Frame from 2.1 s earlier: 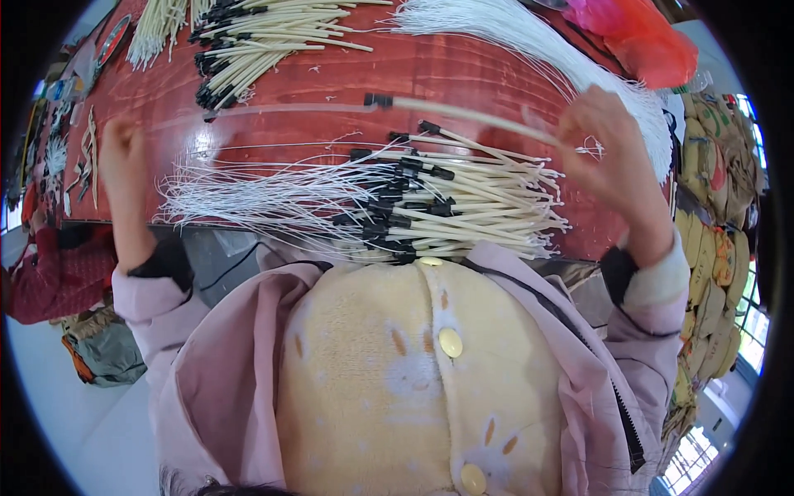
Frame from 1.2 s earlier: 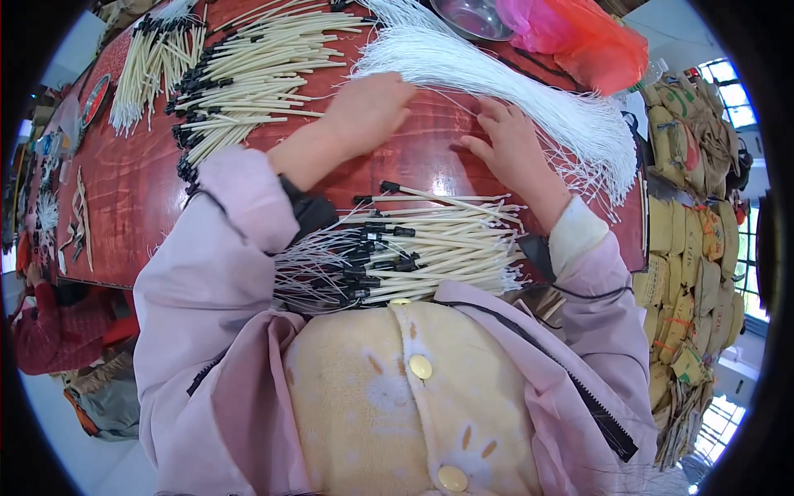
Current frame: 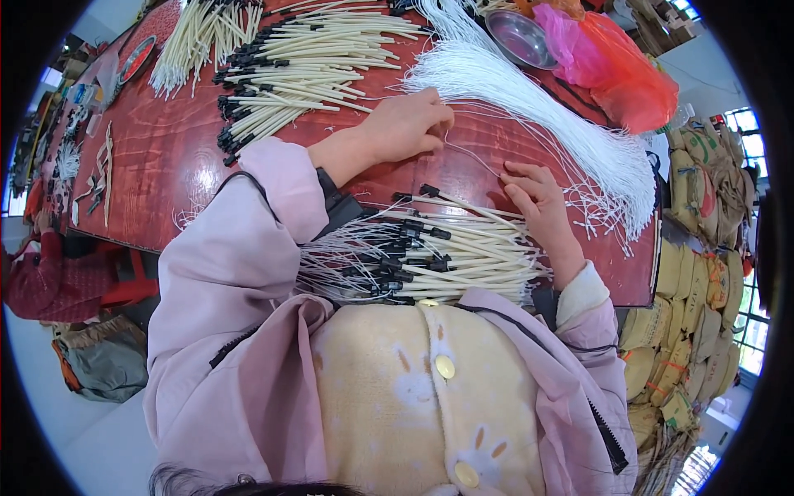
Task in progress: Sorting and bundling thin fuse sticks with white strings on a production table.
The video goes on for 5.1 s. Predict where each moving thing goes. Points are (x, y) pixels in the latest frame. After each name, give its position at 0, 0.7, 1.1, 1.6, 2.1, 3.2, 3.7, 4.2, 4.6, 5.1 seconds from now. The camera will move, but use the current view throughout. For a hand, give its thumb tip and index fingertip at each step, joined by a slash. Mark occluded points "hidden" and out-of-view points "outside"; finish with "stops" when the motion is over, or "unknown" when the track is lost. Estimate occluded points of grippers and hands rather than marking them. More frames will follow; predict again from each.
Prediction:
cream stick with black tip: hidden hidden hidden hidden hidden (266, 180) (270, 176) (271, 176) (271, 175) (281, 167)
thin white string: (471, 154) (450, 146) (425, 166) (426, 164) (426, 165) (417, 164) stops
left hand: (438, 139)/(440, 128) (398, 115)/(386, 118) (351, 155)/(338, 154) (318, 108)/(315, 102) (324, 117)/(332, 106) (302, 172)/(307, 162) (307, 170)/(312, 159) unknown

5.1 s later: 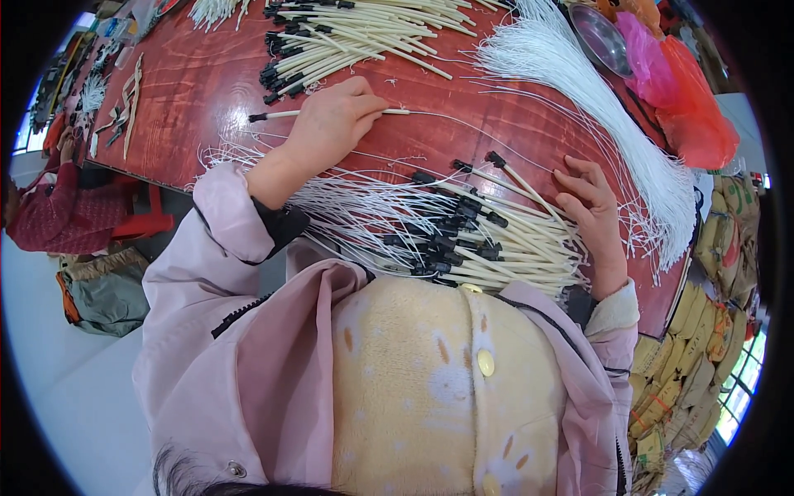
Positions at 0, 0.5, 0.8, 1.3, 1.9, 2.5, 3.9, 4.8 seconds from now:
cream stick with black tip: (329, 112) (461, 116) (461, 120) (534, 161) hidden hidden hidden hidden
thin white string: (481, 131) (536, 148) (490, 124) (379, 83) hidden hidden hidden hidden
thin white string: hidden hidden hidden hidden hidden (492, 131) (478, 128) (476, 130)
left hand: (378, 116)/(383, 107) (500, 126)/(501, 117) (395, 70)/(387, 58) (226, 60)/(224, 65) (442, 99)/(434, 78) (402, 119)/(396, 111) (328, 30)/(344, 21) (365, 120)/(369, 112)
right hand: (562, 197)/(557, 174) (535, 170)/(538, 125) (530, 156)/(527, 129) (599, 200)/(604, 196) (561, 228)/(572, 197) (560, 188)/(567, 149) (561, 186)/(569, 159) (564, 183)/(565, 155)

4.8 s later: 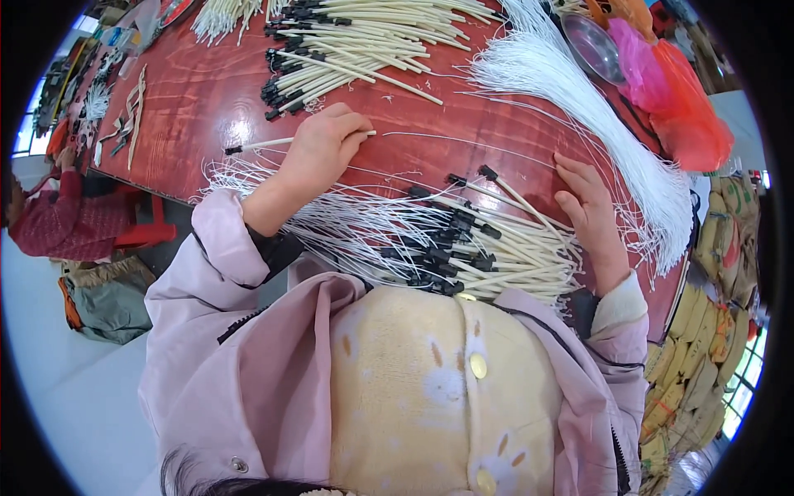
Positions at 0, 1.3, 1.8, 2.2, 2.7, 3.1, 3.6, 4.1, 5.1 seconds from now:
cream stick with black tip: (298, 140) (462, 132) (464, 136) (510, 153) (502, 170) (509, 201) hidden hidden hidden
thin white string: (471, 143) (543, 167) (480, 148) (425, 136) (405, 161) (367, 146) hidden hidden hidden
left hand: (363, 135)/(367, 127) (512, 153)/(511, 148) (399, 130)/(383, 125) (352, 105)/(344, 105) (393, 143)/(392, 147) (280, 118)/(282, 122) (215, 147)/(213, 144) (495, 226)/(486, 214) (483, 97)/(473, 92)
right hand: (558, 193)/(559, 165) (539, 186)/(545, 145) (532, 163)/(534, 155) (581, 194)/(586, 188) (584, 210)/(590, 207) (592, 243)/(599, 240) (560, 312)/(569, 287) (578, 180)/(592, 153) (572, 203)/(577, 188)

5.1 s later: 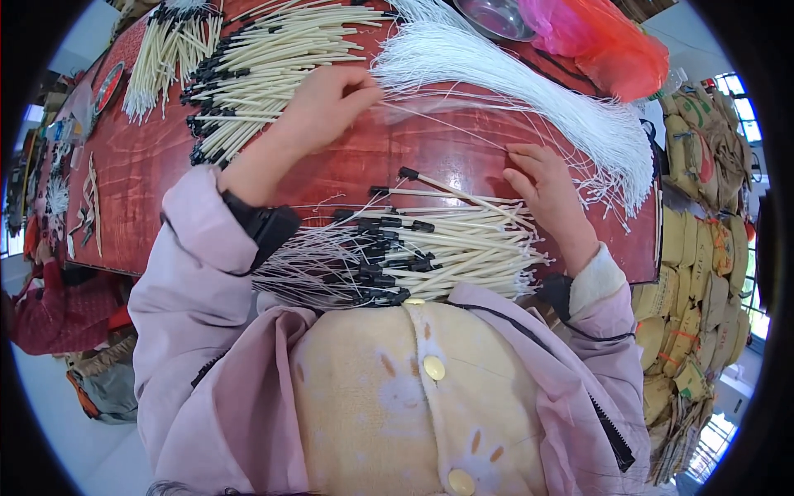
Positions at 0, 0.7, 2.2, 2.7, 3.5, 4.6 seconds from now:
thin white string: (444, 124) (448, 134) (404, 144) (395, 150) (390, 151) (385, 153)
left hand: (382, 102)/(374, 100) (370, 114)/(361, 115) (327, 161)/(323, 154) (316, 160)/(306, 161) (300, 160)/(292, 159) (269, 180)/(270, 170)
right hand: (509, 174)/(511, 157) (531, 175)/(534, 154) (480, 177)/(487, 131) (480, 191)/(491, 144) (487, 185)/(489, 144) (475, 189)/(486, 142)

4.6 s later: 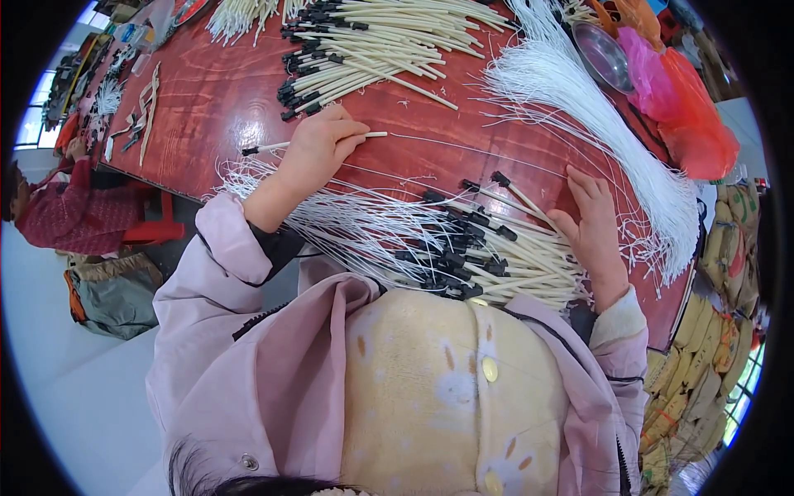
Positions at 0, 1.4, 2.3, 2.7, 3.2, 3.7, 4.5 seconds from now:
cream stick with black tip: (313, 141) (468, 144) (512, 160) (504, 289) hidden hidden hidden
thin white string: (478, 151) (409, 160) (410, 132) (335, 236) hidden hidden hidden
left hand: (361, 138)/(364, 128) (393, 134)/(378, 133) (385, 132)/(381, 141) (204, 172)/(203, 162) (527, 153)/(529, 142) (539, 149)/(541, 139) (526, 108)/(518, 101)
right hand: (550, 213)/(570, 174) (538, 175)/(533, 152) (586, 202)/(594, 199) (573, 318)/(585, 302) (567, 178)/(584, 141) (551, 201)/(574, 169) (555, 200)/(573, 169)

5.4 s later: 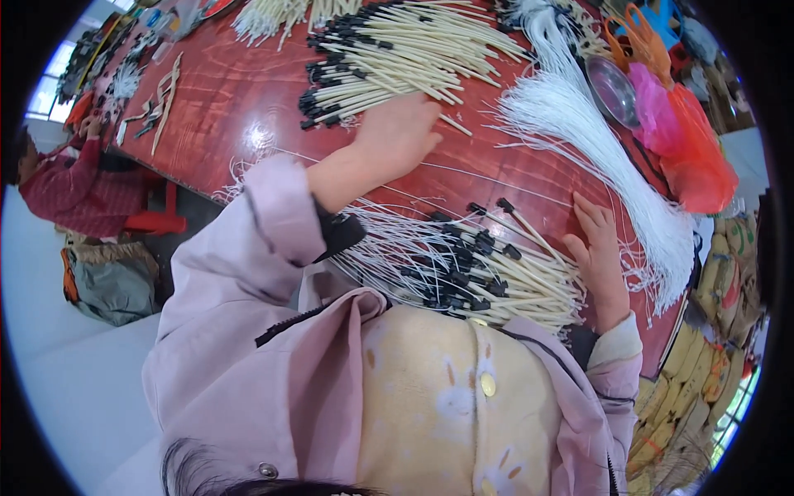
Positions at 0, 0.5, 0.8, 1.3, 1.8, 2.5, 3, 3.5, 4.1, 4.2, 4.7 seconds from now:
cream stick with black tip: (424, 109) (358, 129) (325, 163) (359, 159) (391, 156) (493, 177) (499, 173) (521, 321) hidden hidden hidden
thin white string: (499, 180) (491, 181) (490, 178) (488, 178) (513, 181) (471, 155) (439, 137) (371, 230) hidden hidden hidden
left hand: (432, 138)/(424, 125) (410, 137)/(413, 129) (365, 162)/(371, 152) unknown
right hand: (569, 241)/(577, 205) (565, 237)/(576, 205) (560, 234)/(574, 205) (552, 238)/(574, 204) (548, 244)/(574, 201) (546, 201)/(546, 184) (558, 205)/(561, 200) (589, 336)/(597, 332) (557, 333)/(572, 309) (563, 295)/(575, 272) (569, 246)/(575, 224)

